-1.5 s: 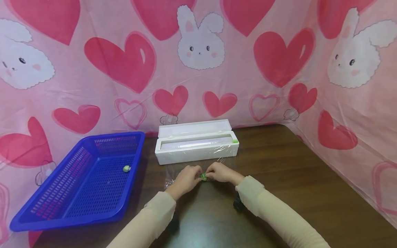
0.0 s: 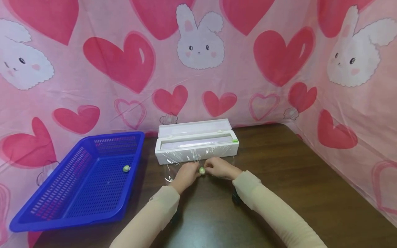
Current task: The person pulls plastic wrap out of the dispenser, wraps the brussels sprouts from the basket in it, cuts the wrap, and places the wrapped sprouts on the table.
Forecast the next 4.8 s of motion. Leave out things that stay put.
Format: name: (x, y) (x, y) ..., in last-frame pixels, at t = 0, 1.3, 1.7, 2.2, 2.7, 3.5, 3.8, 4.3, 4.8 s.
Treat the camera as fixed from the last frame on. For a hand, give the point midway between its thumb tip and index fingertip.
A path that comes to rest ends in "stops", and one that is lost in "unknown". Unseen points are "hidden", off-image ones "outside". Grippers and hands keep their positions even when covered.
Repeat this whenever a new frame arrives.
sheet of clear plastic wrap: (201, 165) (202, 165) (202, 165) (202, 166) (213, 166) stops
left hand: (199, 175) (198, 173) (199, 172) (199, 173) (204, 160) (228, 145) (232, 140) stops
right hand: (205, 172) (206, 170) (207, 172) (207, 171) (219, 150) (234, 140) stops

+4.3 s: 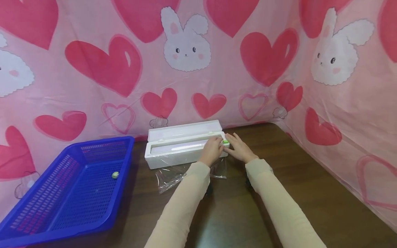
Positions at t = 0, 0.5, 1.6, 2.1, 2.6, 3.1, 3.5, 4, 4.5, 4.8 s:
green slide cutter: (226, 143) (226, 143) (215, 144) (206, 146) (189, 148) (168, 151) (162, 152) (154, 153) (150, 153) (149, 154)
left hand: (224, 143) (224, 142) (213, 145) (203, 148) (186, 151) (164, 154) (156, 154) (147, 155) (144, 156) (141, 156)

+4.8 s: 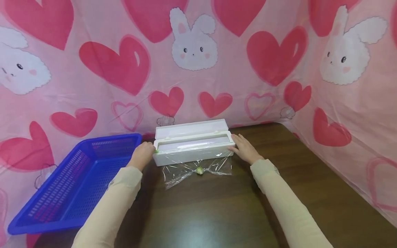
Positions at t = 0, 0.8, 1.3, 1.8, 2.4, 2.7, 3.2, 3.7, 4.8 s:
sheet of clear plastic wrap: (198, 167) (198, 167) (191, 166) (190, 166) (188, 166) (188, 166) (185, 166) (185, 167) (189, 172)
left hand: (148, 153) (162, 154) (163, 153) (163, 153) (164, 155) (166, 158) (164, 162) (163, 169) (167, 186)
right hand: (230, 142) (228, 142) (226, 146) (227, 147) (229, 148) (229, 150) (232, 152) (234, 158) (236, 173)

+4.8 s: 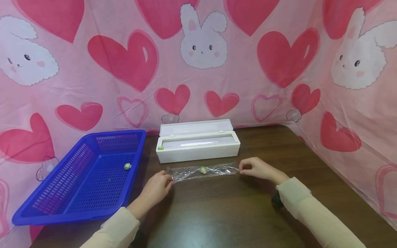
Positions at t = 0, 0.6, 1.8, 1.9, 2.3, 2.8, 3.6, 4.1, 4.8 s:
left hand: (171, 185) (171, 190) (171, 182) (173, 181) (179, 176) (185, 173) (196, 173) stops
right hand: (241, 174) (241, 178) (237, 171) (235, 169) (231, 165) (226, 163) (210, 165) (205, 167) (206, 170)

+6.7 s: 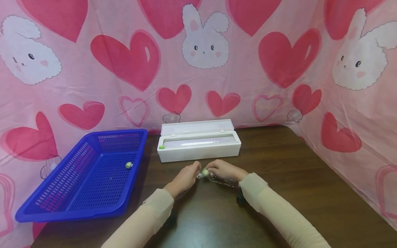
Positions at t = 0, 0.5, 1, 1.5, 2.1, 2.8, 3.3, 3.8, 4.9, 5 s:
left hand: (200, 172) (200, 172) (205, 176) (203, 176) (203, 175) (200, 179) (198, 180) (201, 179) (202, 171) (203, 172)
right hand: (207, 172) (206, 177) (207, 178) (206, 178) (206, 178) (206, 178) (207, 180) (209, 180) (210, 172) (210, 171)

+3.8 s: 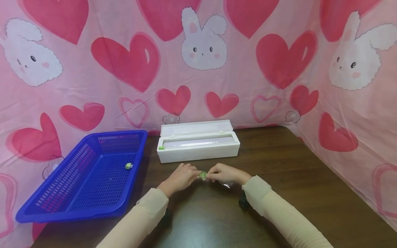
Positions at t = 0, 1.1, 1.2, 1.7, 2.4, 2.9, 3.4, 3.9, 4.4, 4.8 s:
brussels sprout: (203, 176) (205, 166) (205, 166) (203, 166) (197, 166) (197, 169) (193, 168) (192, 168) (195, 170) (197, 169)
sheet of clear plastic wrap: (204, 176) (207, 169) (207, 168) (205, 169) (198, 168) (199, 170) (195, 170) (195, 170) (198, 172) (199, 173)
left hand: (201, 179) (201, 170) (203, 172) (198, 164) (193, 163) (194, 166) (189, 165) (189, 165) (192, 167) (193, 167)
right hand: (208, 180) (209, 172) (209, 171) (206, 174) (202, 177) (204, 184) (206, 191) (206, 185) (203, 175) (202, 177)

